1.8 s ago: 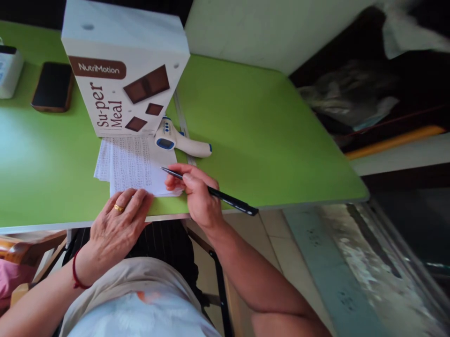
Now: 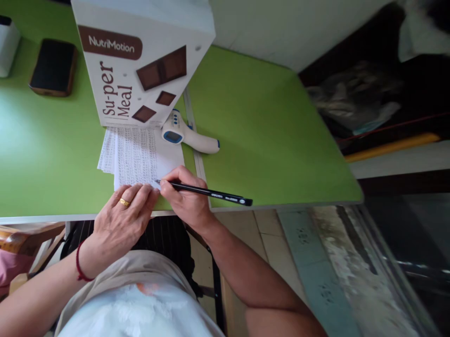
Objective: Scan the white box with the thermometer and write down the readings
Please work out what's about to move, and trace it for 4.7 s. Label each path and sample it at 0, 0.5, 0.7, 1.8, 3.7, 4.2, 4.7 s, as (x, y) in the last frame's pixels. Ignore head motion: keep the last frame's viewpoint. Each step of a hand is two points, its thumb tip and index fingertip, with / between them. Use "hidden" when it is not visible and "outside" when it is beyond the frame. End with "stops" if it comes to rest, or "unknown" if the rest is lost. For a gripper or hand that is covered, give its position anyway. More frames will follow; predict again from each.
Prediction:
white Super Meal box: (141, 64) (141, 64) (141, 64) (141, 64) (136, 65) (131, 48) (138, 57)
black pen: (205, 192) (205, 193) (209, 192) (207, 194) (168, 153) (187, 155) (187, 155)
white and blue infrared thermometer: (187, 136) (187, 136) (187, 136) (187, 136) (187, 136) (183, 131) (164, 128)
left hand: (145, 203)/(155, 191) (145, 202)/(153, 192) (146, 203)/(153, 192) (146, 203)/(153, 192) (117, 122)/(107, 87) (122, 104)/(109, 95) (118, 106)/(110, 105)
right hand: (162, 181)/(165, 190) (161, 182)/(165, 191) (164, 181)/(168, 191) (166, 181)/(171, 191) (186, 161)/(181, 166) (185, 145)/(185, 132) (144, 134)/(149, 144)

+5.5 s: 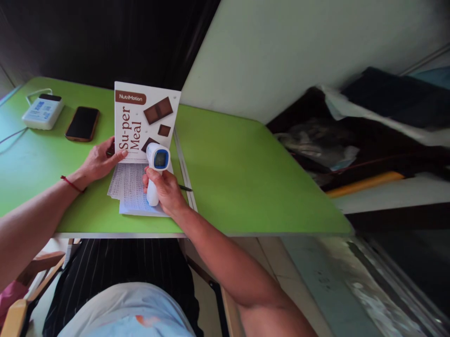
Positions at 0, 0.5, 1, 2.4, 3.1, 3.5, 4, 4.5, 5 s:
white Super Meal box: (145, 123) (145, 122) (145, 122) (147, 137) (152, 134) stops
black pen: (180, 186) (180, 186) (180, 186) (180, 186) (175, 185) (198, 212) (188, 218) stops
white and blue infrared thermometer: (155, 169) (155, 168) (156, 172) (180, 172) (185, 175) stops
left hand: (130, 152)/(127, 148) (129, 152)/(126, 147) (129, 152)/(127, 147) (130, 166)/(125, 144) (153, 232)/(151, 222) (152, 237)/(154, 223) (145, 229)/(156, 224) (144, 226)/(154, 222) (144, 228)/(153, 221)
right hand: (144, 167)/(146, 175) (145, 166)/(145, 174) (140, 178)/(145, 178) (181, 180)/(176, 178) (188, 192)/(185, 192) (169, 205)/(167, 204) (161, 210)/(165, 217) stops

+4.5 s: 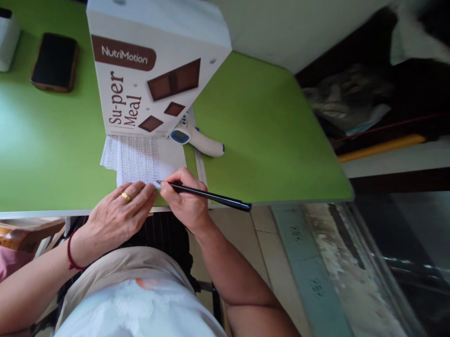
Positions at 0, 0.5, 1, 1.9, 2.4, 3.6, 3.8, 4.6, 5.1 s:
white Super Meal box: (153, 70) (153, 70) (153, 70) (153, 70) (153, 70) (153, 70) (153, 70) (146, 64) (143, 62)
black pen: (205, 194) (206, 194) (208, 194) (207, 195) (213, 195) (210, 193) (217, 195) (167, 151) (172, 153)
white and blue infrared thermometer: (195, 139) (195, 139) (195, 139) (195, 139) (195, 139) (195, 139) (195, 139) (195, 139) (227, 101)
right hand: (163, 183)/(167, 192) (165, 181)/(168, 191) (166, 182)/(169, 191) (166, 182)/(170, 191) (170, 181)/(173, 190) (168, 181)/(171, 190) (174, 179)/(176, 187) (191, 144)/(184, 142) (196, 125)/(201, 115)

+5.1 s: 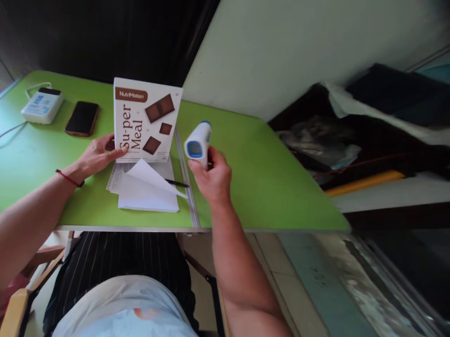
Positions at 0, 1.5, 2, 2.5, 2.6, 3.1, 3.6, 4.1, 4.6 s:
white Super Meal box: (146, 121) (147, 124) (146, 123) (146, 124) (146, 124) (146, 124) (147, 124) (148, 128) (149, 131)
black pen: (176, 183) (176, 183) (176, 183) (176, 183) (176, 183) (176, 183) (176, 183) (176, 183) (163, 177)
white and blue infrared thermometer: (199, 149) (153, 172) (154, 173) (155, 173) (155, 173) (156, 174) (170, 170) (184, 168) (187, 170)
left hand: (131, 152)/(128, 143) (128, 155)/(128, 147) (129, 155)/(129, 146) (128, 156)/(129, 147) (128, 156)/(129, 147) (127, 155)/(128, 147) (128, 157)/(128, 146) (127, 158)/(125, 138) (119, 168)/(111, 151)
right hand: (185, 161)/(190, 154) (146, 174)/(146, 179) (144, 174)/(148, 182) (144, 175)/(148, 182) (144, 176)/(148, 183) (143, 177)/(146, 180) (157, 177)/(160, 183) (184, 178)/(183, 164) (177, 180)/(173, 178)

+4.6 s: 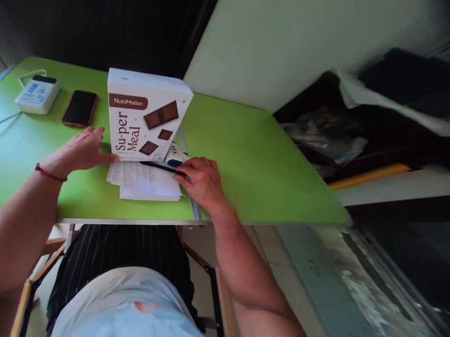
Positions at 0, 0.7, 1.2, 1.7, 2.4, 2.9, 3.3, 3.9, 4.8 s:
black pen: (164, 168) (234, 197) (197, 202) (190, 202) stops
left hand: (118, 160)/(110, 143) (153, 222)/(149, 199) (144, 218)/(153, 201) stops
right hand: (177, 172)/(174, 170) (193, 187)/(192, 189) (160, 195)/(164, 201) (159, 195)/(163, 203) (161, 195)/(164, 202) (161, 196)/(164, 204) (162, 195)/(165, 203) stops

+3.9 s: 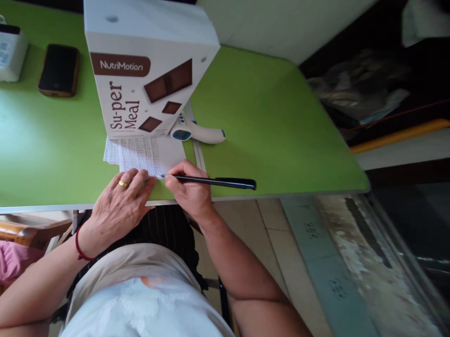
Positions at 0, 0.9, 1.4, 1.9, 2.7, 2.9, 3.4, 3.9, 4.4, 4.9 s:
white Super Meal box: (146, 75) (146, 75) (146, 75) (146, 75) (144, 78) (143, 76) (132, 52) stops
black pen: (209, 181) (209, 181) (206, 182) (217, 184) (171, 150) (195, 157) stops
white and blue infrared thermometer: (195, 132) (195, 132) (195, 132) (195, 132) (195, 132) (195, 132) (212, 82) (157, 123) stops
left hand: (149, 199)/(152, 179) (148, 198)/(153, 180) (149, 199)/(153, 180) (149, 199)/(152, 180) (118, 129)/(119, 97) (120, 130)/(118, 96) (111, 85)/(110, 93) (125, 104)/(116, 95) (127, 115)/(112, 93) (129, 117)/(116, 93)
right hand: (167, 174)/(171, 183) (169, 173)/(172, 181) (167, 174)/(171, 181) (170, 172)/(173, 179) (193, 145)/(182, 143) (188, 138)/(185, 120) (184, 91)/(182, 96) (134, 118)/(140, 127) (131, 118)/(138, 131) (130, 119)/(138, 140)

